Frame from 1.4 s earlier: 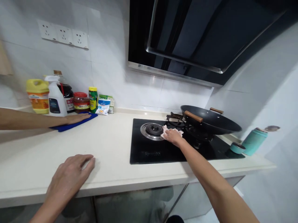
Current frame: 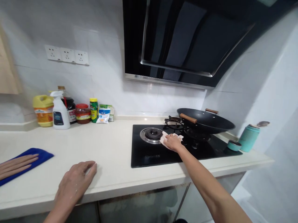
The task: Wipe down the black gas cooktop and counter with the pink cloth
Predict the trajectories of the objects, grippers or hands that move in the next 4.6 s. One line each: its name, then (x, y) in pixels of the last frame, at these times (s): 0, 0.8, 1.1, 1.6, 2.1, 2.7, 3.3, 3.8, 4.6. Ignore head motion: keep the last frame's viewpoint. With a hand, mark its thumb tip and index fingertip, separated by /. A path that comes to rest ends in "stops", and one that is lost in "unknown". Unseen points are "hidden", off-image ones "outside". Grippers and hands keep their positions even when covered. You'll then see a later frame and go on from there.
pink cloth: (169, 139) (195, 158) (192, 159) (192, 157) (194, 168) (217, 166) (205, 148) (205, 147) (169, 134)
right hand: (164, 140)/(165, 138) (193, 159)/(193, 158) (190, 140)/(188, 145) (184, 131)/(181, 138) (188, 148)/(186, 148) (208, 155)/(206, 148) (194, 138)/(194, 138) (200, 140)/(203, 139) (164, 132)/(166, 133)

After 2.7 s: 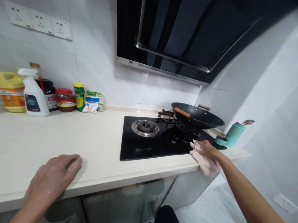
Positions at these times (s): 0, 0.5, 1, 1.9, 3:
pink cloth: (204, 160) (194, 143) (195, 142) (161, 128) (110, 165)
right hand: (197, 150)/(196, 142) (185, 133)/(185, 133) (191, 135)/(193, 134) (157, 126)/(158, 127) (107, 177)/(102, 163)

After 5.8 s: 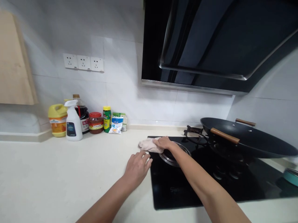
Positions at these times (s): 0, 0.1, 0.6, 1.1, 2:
pink cloth: (150, 146) (152, 150) (163, 164) (161, 163) (190, 157)
left hand: (150, 159)/(150, 158) (149, 158)/(149, 157) (153, 161)/(155, 163) (151, 159)/(152, 162) (160, 174)/(160, 176)
right hand: (153, 141)/(157, 146) (152, 144)/(157, 150) (168, 161)/(172, 166) (153, 158)/(156, 160) (189, 147)/(187, 150)

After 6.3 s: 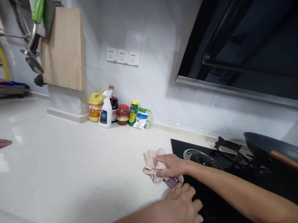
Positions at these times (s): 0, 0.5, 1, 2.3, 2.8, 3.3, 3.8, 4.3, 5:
pink cloth: (158, 167) (168, 140) hidden outside outside outside outside outside outside
left hand: (203, 220)/(198, 205) (203, 221)/(199, 205) (206, 221)/(200, 208) (175, 196)/(173, 194) outside outside/(169, 210) outside/(198, 216) outside outside/(197, 216)
right hand: (158, 176)/(154, 166) (167, 141)/(168, 138) unknown

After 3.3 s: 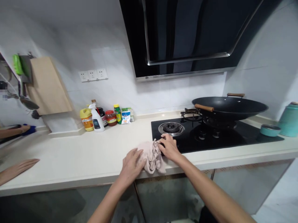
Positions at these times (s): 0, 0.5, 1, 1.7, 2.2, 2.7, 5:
pink cloth: (152, 157) (162, 158) (194, 157) (159, 161) (146, 156) (146, 138) (102, 149)
left hand: (143, 159)/(142, 151) (160, 157)/(160, 150) (208, 163)/(203, 150) (162, 161)/(160, 151) (151, 155)/(151, 147) (151, 135)/(150, 133) (108, 146)/(106, 144)
right hand: (158, 146)/(158, 146) (198, 144)/(197, 147) (209, 140)/(204, 143) (201, 144)/(200, 146) (179, 135)/(180, 138) (156, 139)/(159, 143) (160, 144)/(158, 144)

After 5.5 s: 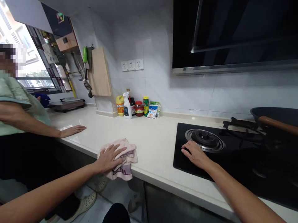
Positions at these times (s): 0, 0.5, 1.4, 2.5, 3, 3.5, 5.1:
pink cloth: (119, 159) (134, 138) (165, 141) (113, 151) (157, 174) (122, 160) (227, 199)
left hand: (123, 159)/(126, 149) (139, 137)/(138, 131) (173, 143)/(172, 136) (122, 150)/(123, 142) (163, 186)/(166, 165) (111, 167)/(120, 153) (226, 202)/(231, 193)
right hand: (182, 149)/(182, 150) (179, 151)/(179, 150) (186, 144)/(187, 145) (186, 147)/(187, 146) (195, 156)/(193, 154) (290, 219)/(279, 208) (214, 221)/(233, 202)

